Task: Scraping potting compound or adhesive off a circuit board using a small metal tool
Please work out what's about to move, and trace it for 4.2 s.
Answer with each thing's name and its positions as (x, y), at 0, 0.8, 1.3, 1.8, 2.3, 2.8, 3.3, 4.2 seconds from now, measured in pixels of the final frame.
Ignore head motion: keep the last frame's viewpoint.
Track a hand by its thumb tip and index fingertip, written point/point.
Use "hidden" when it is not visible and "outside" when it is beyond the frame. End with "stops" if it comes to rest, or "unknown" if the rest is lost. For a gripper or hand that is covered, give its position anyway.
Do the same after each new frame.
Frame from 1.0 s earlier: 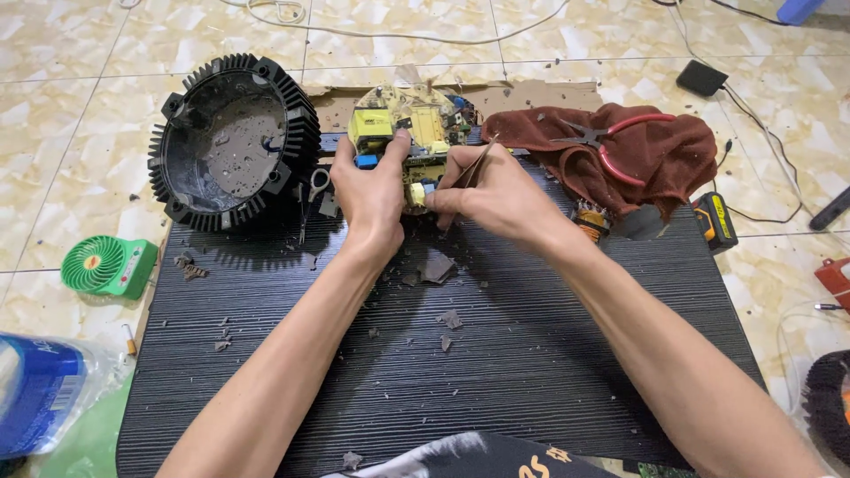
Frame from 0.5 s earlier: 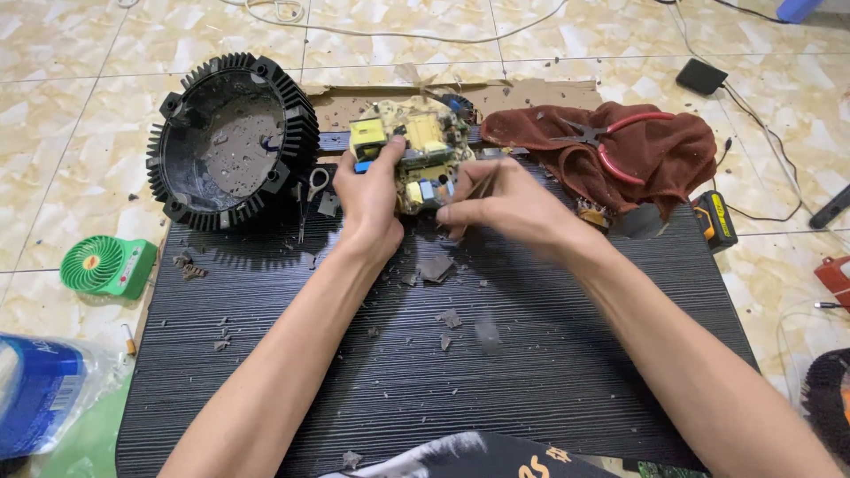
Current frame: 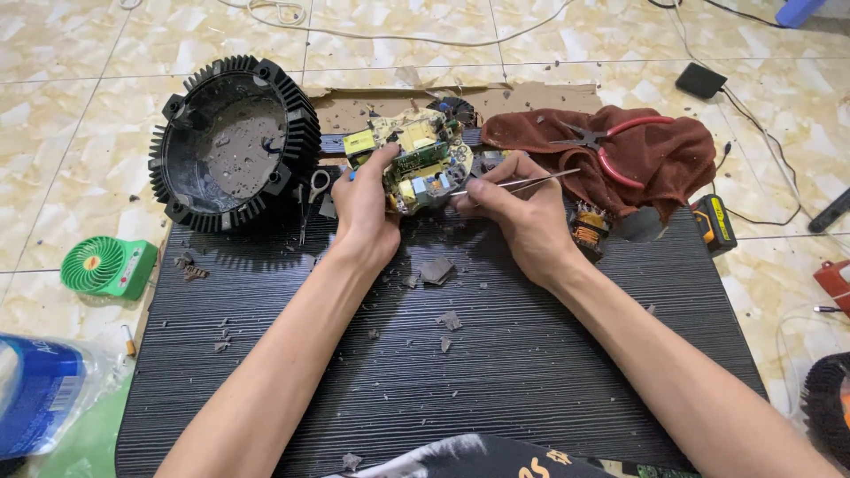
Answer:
metal tweezers: (515, 183) (502, 193) (499, 195) (493, 185) (491, 206) (471, 242) (507, 202) (507, 208)
left hand: (398, 132)/(349, 162) (402, 137)/(348, 149) (403, 138)/(348, 152) (400, 141)/(347, 155) (399, 137)/(346, 158) (378, 134)/(372, 157) (393, 131)/(350, 165) (390, 130)/(354, 168)
right hand: (469, 181)/(482, 182) (454, 202)/(473, 204) (457, 203)/(473, 209) (444, 203)/(464, 209) (445, 205)/(457, 216) (430, 227)/(439, 236) (460, 200)/(477, 197) (466, 192)/(482, 205)

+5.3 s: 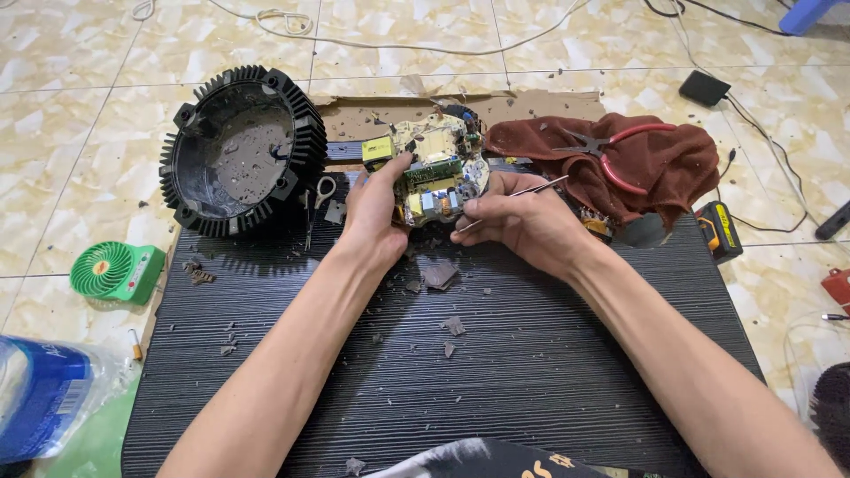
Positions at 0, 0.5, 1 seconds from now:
left hand: (411, 137)/(365, 162) (413, 146)/(388, 163) (394, 140)/(374, 164)

